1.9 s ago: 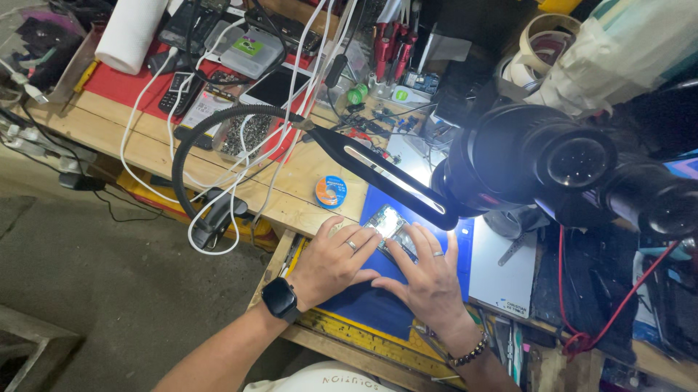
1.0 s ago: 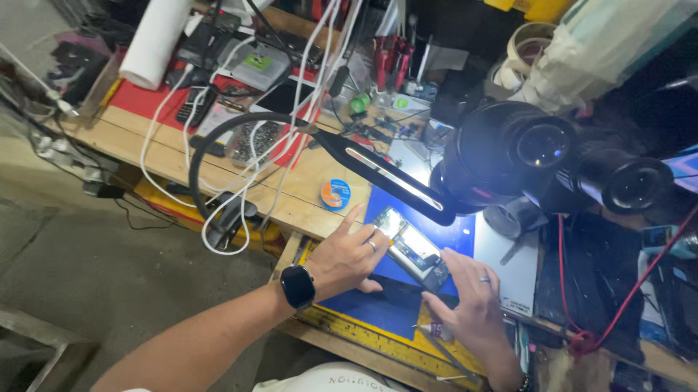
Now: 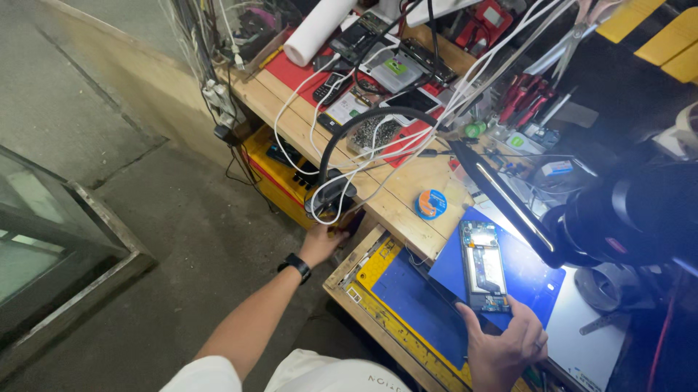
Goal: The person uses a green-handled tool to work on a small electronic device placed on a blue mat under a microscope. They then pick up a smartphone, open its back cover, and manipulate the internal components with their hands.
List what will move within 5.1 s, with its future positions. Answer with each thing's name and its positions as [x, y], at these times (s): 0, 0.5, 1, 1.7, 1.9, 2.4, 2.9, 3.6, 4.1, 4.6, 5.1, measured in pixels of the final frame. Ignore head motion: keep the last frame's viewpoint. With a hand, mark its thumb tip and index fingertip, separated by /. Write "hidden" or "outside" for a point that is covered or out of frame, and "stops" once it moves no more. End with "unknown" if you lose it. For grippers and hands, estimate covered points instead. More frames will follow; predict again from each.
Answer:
gray charging cable with yellow tie: [374, 194] [362, 231] [415, 243] [387, 250] [393, 249] [394, 248] [400, 249] [411, 255] [411, 250] [415, 250] [417, 253]
left hand: [353, 226]/[345, 212] [323, 275]/[324, 266] [417, 275]/[423, 268] [426, 324]/[425, 301] [464, 319]/[463, 325] [467, 305]/[468, 321] [471, 300]/[470, 319] [479, 303]/[474, 318] [479, 303]/[472, 317] [474, 298]/[472, 318] [463, 291]/[469, 310]
right hand: [459, 308]/[509, 299] [459, 318]/[510, 303] [408, 387]/[386, 375] [470, 351]/[465, 343] [480, 339]/[469, 333] [479, 334]/[462, 333] [486, 328]/[467, 325] [488, 328]/[472, 332] [486, 323]/[470, 329] [514, 329]/[530, 331] [469, 296]/[521, 281]

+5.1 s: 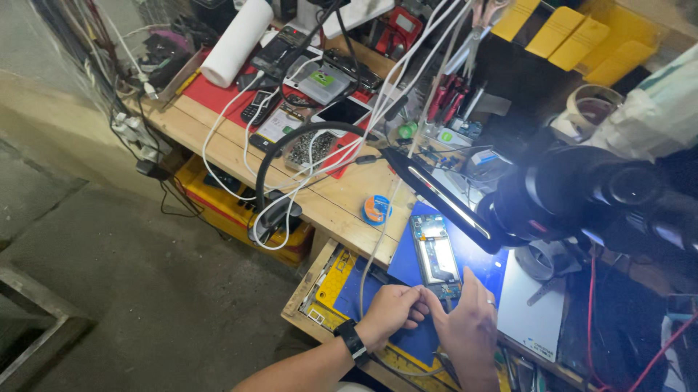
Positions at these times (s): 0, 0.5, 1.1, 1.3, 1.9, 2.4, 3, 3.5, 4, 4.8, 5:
opened smartphone with exposed internals: [436, 256] [438, 258] [437, 288] [431, 294] [423, 296] [423, 294] [421, 293] [420, 290] [419, 291] [418, 281] [420, 279]
gray charging cable with yellow tie: [370, 259] [372, 262] [368, 267] [370, 263] [379, 244] stops
left hand: [419, 287]/[428, 304] [416, 284]/[421, 300] [411, 297]/[415, 302] [405, 287]/[413, 292] [411, 275]/[416, 271] [414, 275]/[416, 270] [411, 273]/[416, 267] [407, 272]/[412, 271] [406, 271]/[411, 271] [412, 266]/[417, 258] [419, 273]/[421, 254]
right hand: [424, 292]/[468, 269] [426, 291]/[467, 266] [426, 324]/[467, 300] [420, 340]/[464, 311] [415, 346]/[459, 312] [416, 346]/[457, 313] [417, 342]/[454, 309] [417, 341]/[457, 307] [415, 341]/[454, 307] [407, 335]/[456, 297] [402, 337]/[453, 294]

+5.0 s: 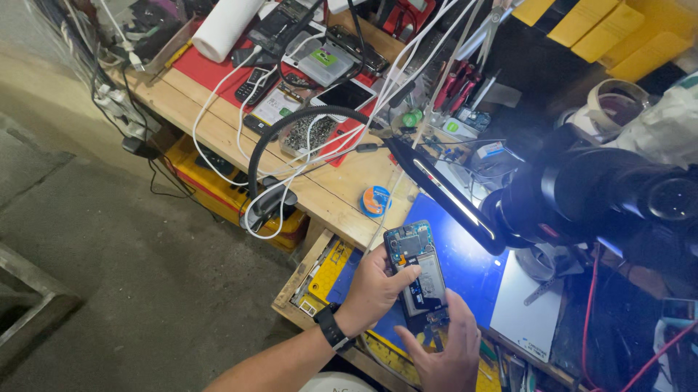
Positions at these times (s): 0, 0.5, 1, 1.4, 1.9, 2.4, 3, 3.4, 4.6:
opened smartphone with exposed internals: [419, 275] [422, 280] [430, 285] [439, 304] [433, 294] [431, 284] [428, 282] [429, 286] [431, 291]
gray charging cable with yellow tie: [375, 237] [368, 251] [368, 251] [364, 260] [365, 257] [366, 256] [368, 250] [366, 252] [365, 257]
left hand: [417, 269]/[420, 249] [422, 272]/[419, 260] [429, 281]/[429, 261] [437, 297]/[441, 274] [432, 289]/[434, 267] [414, 270]/[427, 270] [415, 266]/[423, 272] [417, 266]/[421, 275] [416, 273]/[426, 274]
right hand: [396, 332]/[451, 291] [420, 273]/[421, 259] [421, 276]/[423, 263] [432, 282]/[433, 272] [444, 288]/[455, 267] [412, 329]/[453, 281] [413, 327]/[452, 281] [414, 327]/[452, 283] [415, 331]/[455, 290]

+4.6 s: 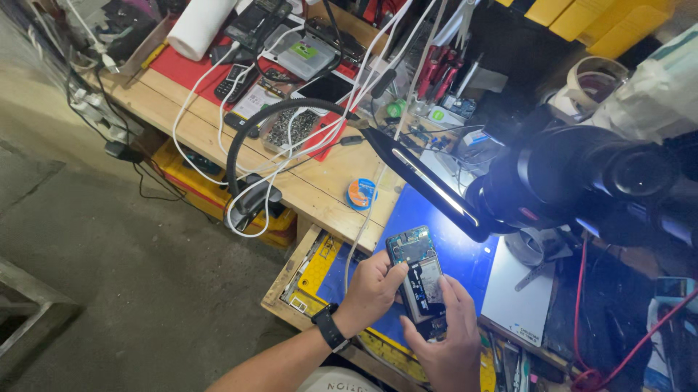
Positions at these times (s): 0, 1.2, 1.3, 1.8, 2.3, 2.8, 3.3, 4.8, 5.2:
opened smartphone with exposed internals: [420, 281] [403, 264] [403, 263] [402, 261] [405, 258] [405, 259] [384, 225] [399, 249] [401, 248]
gray charging cable with yellow tie: [352, 250] [368, 211] [369, 210] [369, 211] [370, 207] [355, 246] [372, 326] [356, 257] [356, 256]
left hand: [404, 263]/[415, 264] [385, 242]/[394, 244] [384, 241]/[395, 240] [383, 240]/[394, 238] [383, 235]/[395, 236] [432, 303]/[432, 284] [416, 267]/[416, 253] [430, 292]/[430, 275] [432, 291]/[433, 272]
right hand: [405, 321]/[443, 278] [425, 332]/[443, 316] [429, 329]/[436, 320] [431, 322]/[438, 317] [434, 322]/[444, 311] [436, 320]/[443, 311] [450, 323]/[456, 315] [433, 316]/[446, 309] [436, 315]/[449, 310]

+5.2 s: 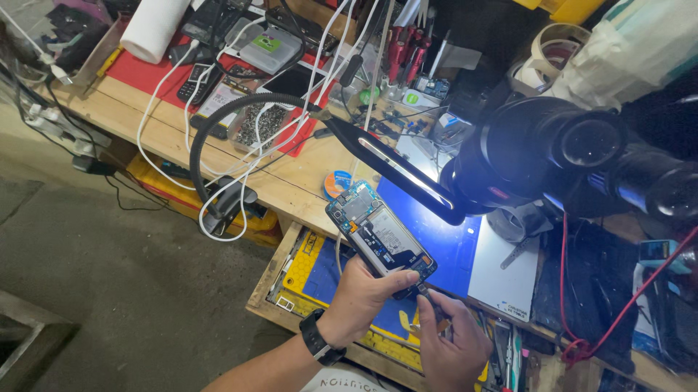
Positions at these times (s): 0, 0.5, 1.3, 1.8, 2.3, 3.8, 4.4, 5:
opened smartphone with exposed internals: [381, 236] [383, 237] [379, 246] [388, 244] [392, 245] [379, 257] [382, 270] [380, 271]
gray charging cable with yellow tie: [338, 248] [340, 247] [341, 248] [345, 242] [349, 241] [272, 234] stops
left hand: [413, 276]/[414, 257] [414, 279]/[415, 263] [410, 286]/[413, 273] [415, 287]/[418, 272] [417, 287]/[418, 269] [381, 298]/[390, 271] [369, 311]/[377, 290] [366, 297]/[368, 277]
right hand: [422, 300]/[434, 293] [420, 298]/[432, 290] [424, 275]/[416, 273] [434, 274]/[427, 272] [440, 271]/[433, 268] [320, 350]/[303, 343] [422, 281]/[421, 269] [402, 271]/[392, 253]

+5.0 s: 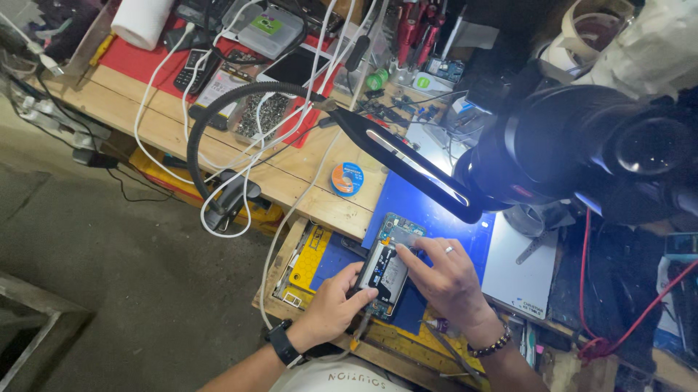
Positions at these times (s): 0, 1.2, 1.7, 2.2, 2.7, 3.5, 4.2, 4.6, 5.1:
right hand: [412, 266]/[401, 247] [411, 261]/[401, 243] [410, 257]/[394, 238] [409, 257]/[392, 239] [419, 248]/[420, 234] [408, 234]/[409, 224] [404, 261]/[393, 238] [399, 257]/[388, 236] [403, 256]/[395, 234]

